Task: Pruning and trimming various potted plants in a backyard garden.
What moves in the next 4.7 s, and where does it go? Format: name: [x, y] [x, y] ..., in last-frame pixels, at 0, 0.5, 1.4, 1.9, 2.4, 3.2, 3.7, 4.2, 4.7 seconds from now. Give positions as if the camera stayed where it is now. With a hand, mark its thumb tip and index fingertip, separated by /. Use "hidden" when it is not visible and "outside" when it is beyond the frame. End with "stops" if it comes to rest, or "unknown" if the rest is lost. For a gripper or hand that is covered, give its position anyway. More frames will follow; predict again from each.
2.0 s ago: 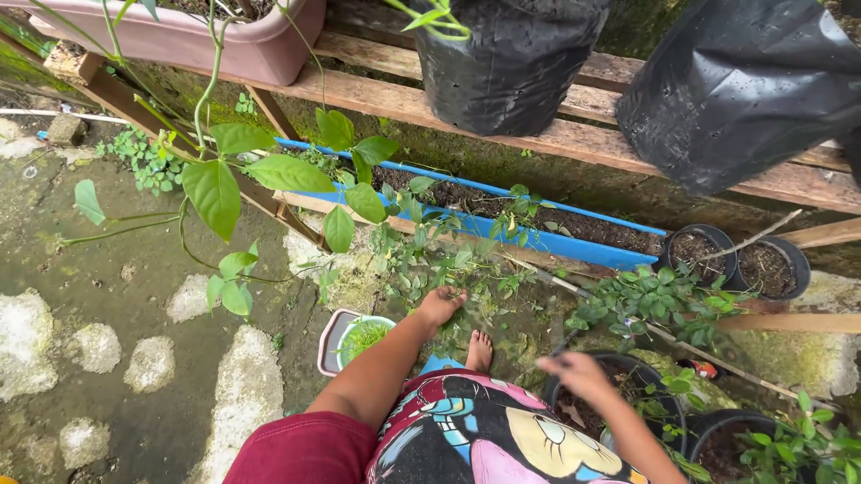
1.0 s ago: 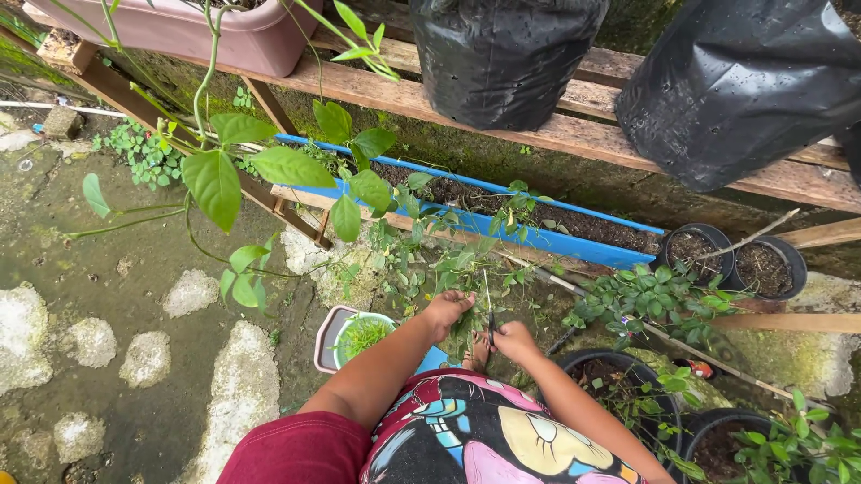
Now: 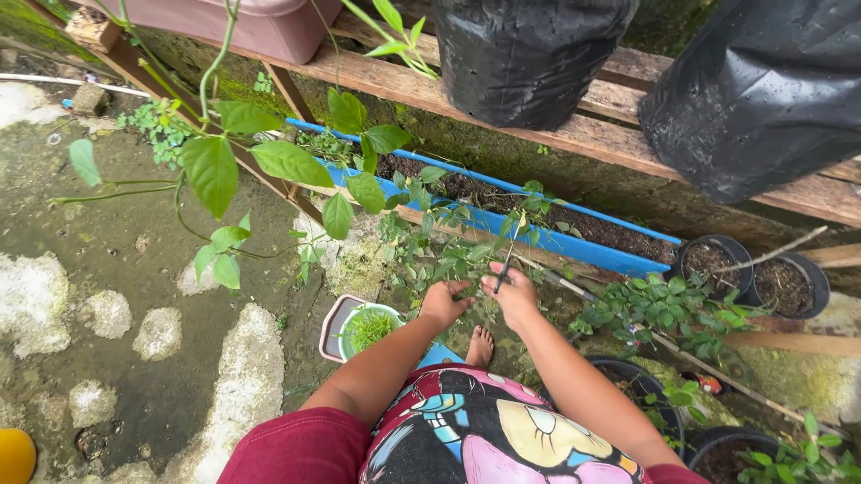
black-handled scissors: [504, 268] [497, 272] [509, 300] [507, 324] [508, 332] [500, 329] [520, 287] [537, 294] [516, 277]
leafy green vine stem: [465, 262] [461, 260] [474, 267] [474, 269] [474, 269] [477, 272] stops
left hand: [472, 301]/[469, 283] [466, 296]/[468, 280] [461, 300]/[476, 289] [462, 306]/[477, 295] stops
right hand: [486, 278]/[491, 265] [486, 279]/[490, 268] [497, 318]/[520, 309] [496, 340]/[524, 350] [494, 340]/[518, 356] [488, 342]/[513, 354] [500, 289]/[515, 283] [518, 300]/[530, 297] [507, 282]/[517, 274]

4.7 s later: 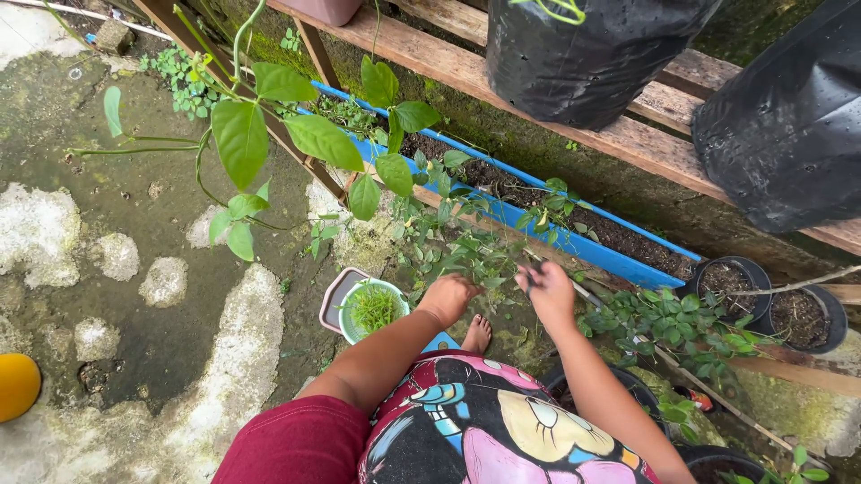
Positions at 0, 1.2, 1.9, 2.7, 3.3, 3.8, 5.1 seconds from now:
black-handled scissors: [529, 274] [481, 252] [523, 255] [496, 259] [573, 254] [582, 252] [553, 262]
leafy green vine stem: [490, 268] [468, 278] [476, 266] [480, 276] [513, 257] [528, 261] [515, 265]
left hand: [465, 299]/[483, 287] [476, 323]/[496, 304] [468, 315]/[489, 301] [482, 325]/[504, 309] [481, 285]/[462, 255] [505, 278]/[504, 274] [480, 233]/[487, 232]
right hand: [519, 278]/[530, 271] [492, 266]/[491, 244] [513, 261]/[524, 251] [507, 272]/[506, 251] [550, 259]/[566, 251] [561, 255]/[576, 248] [547, 268]/[558, 263]

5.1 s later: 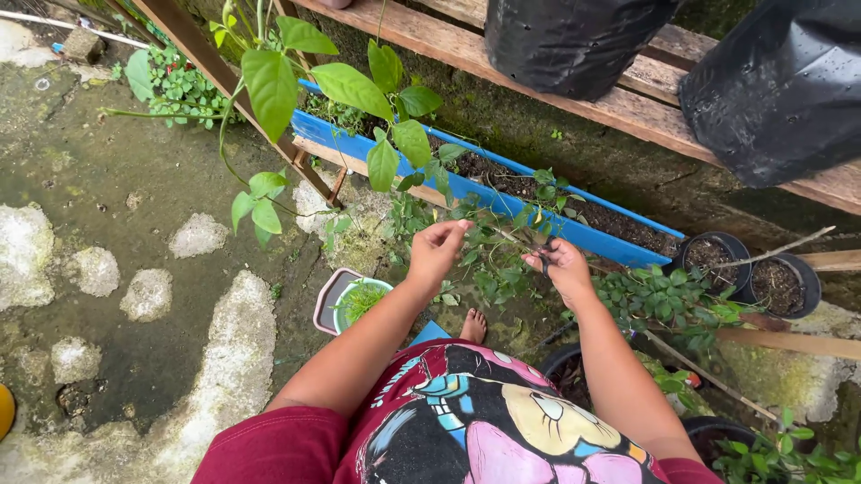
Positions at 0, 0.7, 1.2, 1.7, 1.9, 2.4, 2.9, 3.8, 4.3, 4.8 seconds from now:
black-handled scissors: [537, 251] [566, 255] [589, 250] [627, 258] [628, 266] [599, 269] [574, 291] [527, 277] [541, 257] [573, 245]
leafy green vine stem: [500, 255] [508, 246] [528, 253] [554, 281] [560, 279] [531, 278] [527, 274] [498, 286] [509, 280] [520, 261]
left hand: [465, 224]/[471, 224] [431, 252]/[433, 248] [466, 263]/[470, 268] [498, 261]/[489, 259] [505, 272]/[497, 267] [485, 260]/[492, 271] [482, 272]/[495, 246] [490, 272]/[484, 253] [502, 291]/[502, 268] [478, 266]/[493, 263]
right hand: [531, 258]/[541, 252] [553, 254]/[566, 248] [569, 258]/[579, 251] [605, 279]/[616, 264] [609, 282]/[620, 269] [583, 276]/[589, 267] [563, 299]/[568, 278] [504, 290]/[510, 284] [517, 255]/[527, 257] [550, 236]/[562, 240]

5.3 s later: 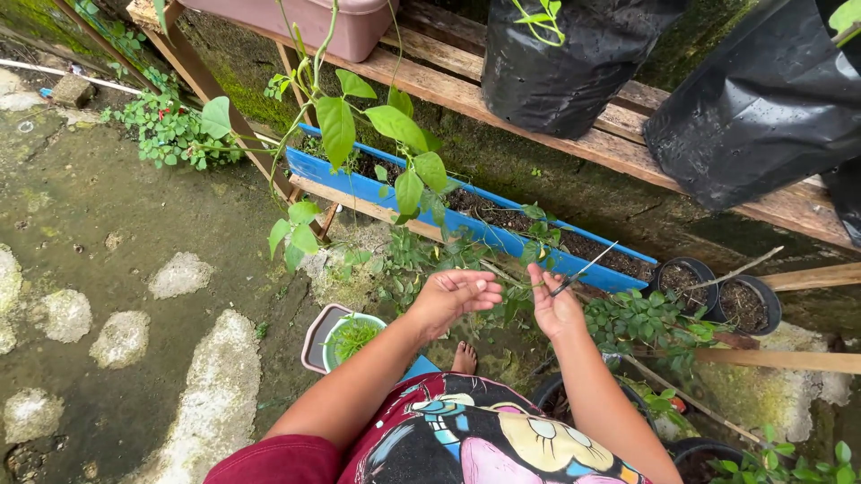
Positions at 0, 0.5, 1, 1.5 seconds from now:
black-handled scissors: [572, 280] [577, 292] [556, 328] [566, 353]
leafy green vine stem: [517, 296] [503, 307] [512, 314] [517, 314]
left hand: [481, 284]/[493, 276] [407, 257]/[416, 251] [389, 371]/[396, 358] [365, 339]/[375, 347]
right hand: [546, 273]/[555, 279] [553, 285]/[563, 290] [538, 335]/[545, 334] [542, 351]/[553, 360]

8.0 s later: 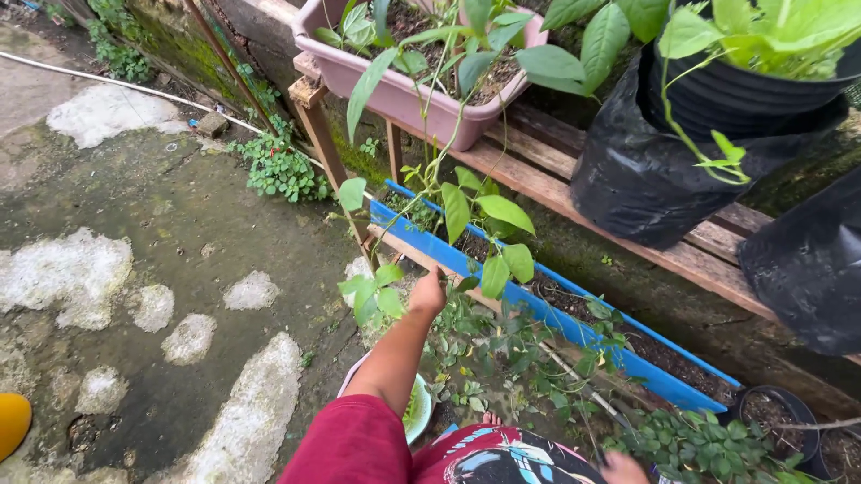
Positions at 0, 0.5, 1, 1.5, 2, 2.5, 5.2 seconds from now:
black-handled scissors: [601, 458] [492, 380] [486, 381] [489, 380] [529, 407] hidden [268, 235]
left hand: [442, 285]/[439, 275] [457, 325]/[454, 318] [458, 339]/[457, 325] [460, 346]/[460, 343] [449, 363]/[449, 354] [468, 396]/[461, 397] [296, 240]/[322, 238]
right hand: [573, 451]/[592, 457] [477, 395]/[496, 417] [472, 396]/[493, 419] [474, 391]/[498, 406] [520, 432]/[538, 455] outside [307, 261]/[314, 254]

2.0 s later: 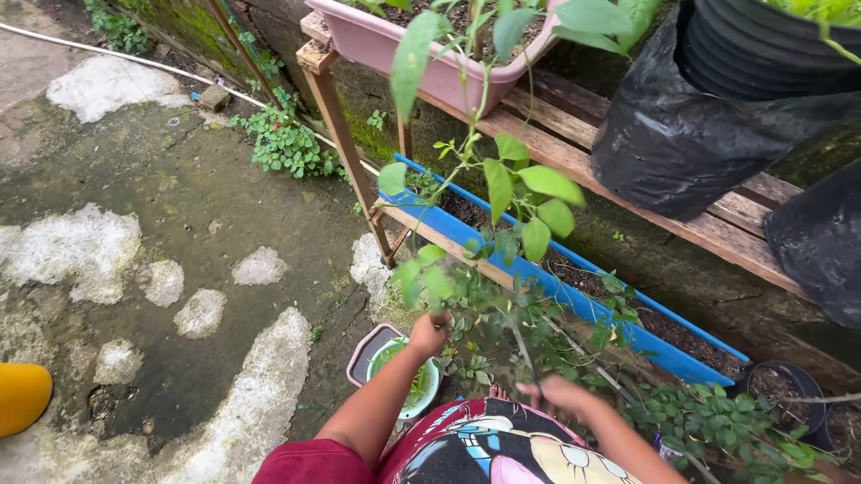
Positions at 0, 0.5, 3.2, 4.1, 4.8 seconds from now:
black-handled scissors: [527, 364] hidden [267, 202] [359, 150] hidden
left hand: [449, 327]/[449, 318] [468, 359]/[461, 360] [294, 209]/[321, 207] [287, 113]/[330, 95] outside
right hand: [519, 387]/[536, 409] [590, 478]/outside [307, 227]/[313, 220] [345, 172]/[347, 159] unknown

